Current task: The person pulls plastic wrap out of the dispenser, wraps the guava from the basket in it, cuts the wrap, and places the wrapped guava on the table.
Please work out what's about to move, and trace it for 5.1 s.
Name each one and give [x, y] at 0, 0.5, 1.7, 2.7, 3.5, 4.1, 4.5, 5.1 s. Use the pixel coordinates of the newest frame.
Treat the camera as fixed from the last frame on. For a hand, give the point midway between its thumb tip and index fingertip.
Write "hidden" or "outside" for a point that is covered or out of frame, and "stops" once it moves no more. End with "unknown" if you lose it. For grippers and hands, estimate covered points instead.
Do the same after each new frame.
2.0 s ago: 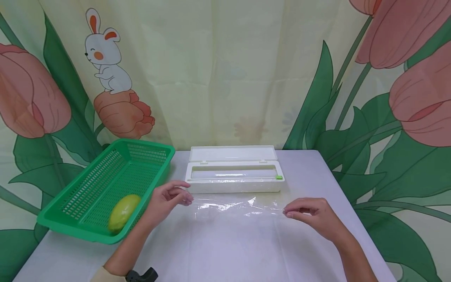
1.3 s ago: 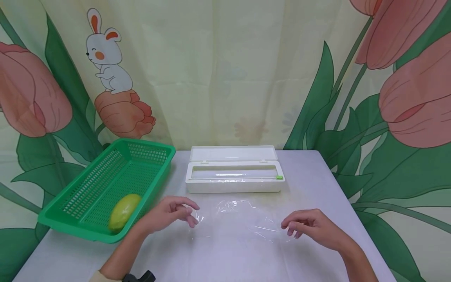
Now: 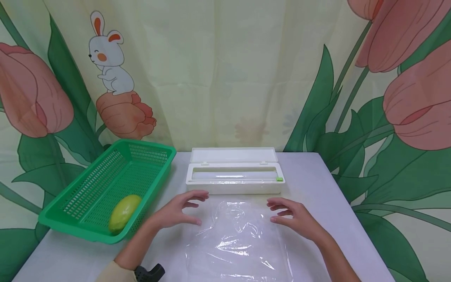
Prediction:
left hand: [207, 209] [207, 207] [205, 216] [208, 206] [202, 201] [197, 199] [196, 197] [191, 193]
right hand: [271, 210] [267, 208] [265, 216] [265, 202] [275, 200] [285, 197] [289, 187] [284, 179]

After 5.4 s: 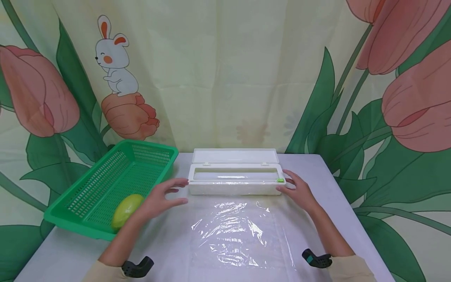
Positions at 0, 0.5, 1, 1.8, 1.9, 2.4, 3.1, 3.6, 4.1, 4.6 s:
left hand: [189, 191] [181, 190] [172, 189] [162, 188] [160, 188] [152, 189] [142, 193] [138, 198] [138, 201] [135, 203]

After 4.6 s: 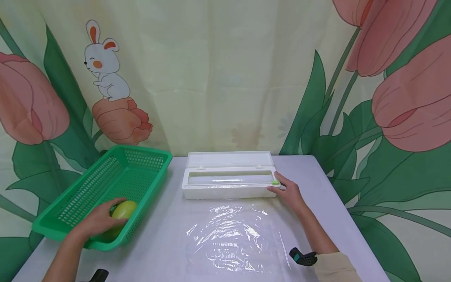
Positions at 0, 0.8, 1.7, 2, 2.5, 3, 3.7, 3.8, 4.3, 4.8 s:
green guava: [121, 219] [118, 199] [134, 196] [141, 195] [150, 195] [162, 194] [172, 193] [173, 193] [185, 195] [197, 198]
left hand: [128, 209] [119, 193] [137, 191] [144, 191] [154, 191] [165, 190] [175, 191] [177, 191] [189, 194] [202, 197]

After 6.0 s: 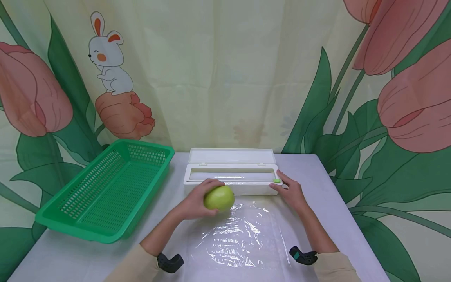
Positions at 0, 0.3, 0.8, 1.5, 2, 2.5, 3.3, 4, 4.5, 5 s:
green guava: [219, 199] [223, 199] [226, 200] [233, 204] [234, 204] [233, 205] [232, 207] [229, 203] stops
left hand: [224, 199] [228, 200] [232, 201] [239, 205] [240, 205] [238, 204] [236, 204] stops

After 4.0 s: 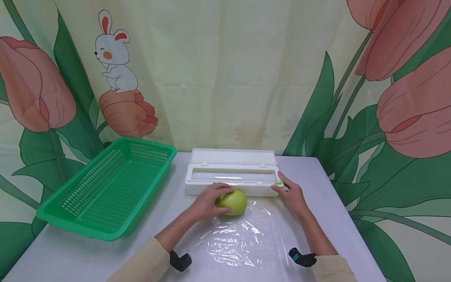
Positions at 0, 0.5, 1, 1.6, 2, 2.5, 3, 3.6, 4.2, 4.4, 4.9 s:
left hand: [235, 202] [235, 204] [235, 204] [232, 206] [227, 206] [218, 208] [212, 215] [206, 226] [201, 242] [200, 249] [198, 256]
right hand: [278, 179] [280, 180] [283, 183] [285, 187] [284, 192] [285, 200] [286, 210] [286, 225] [280, 244] [278, 249] [278, 256]

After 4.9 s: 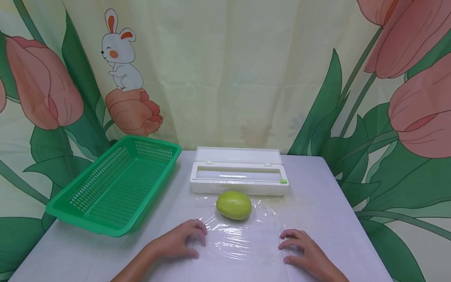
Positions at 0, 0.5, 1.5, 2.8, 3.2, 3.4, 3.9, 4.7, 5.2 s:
clear plastic wrap sheet: [241, 231] [241, 223] [242, 212] [241, 207] [242, 206] [241, 205] [240, 202] [239, 198] [238, 195]
left hand: [202, 254] [202, 242] [208, 221] [204, 199] [204, 195] [204, 193] [202, 193] [200, 184] [200, 180]
right hand: [282, 255] [286, 246] [289, 224] [285, 212] [285, 212] [285, 210] [291, 202] [289, 187] [285, 184]

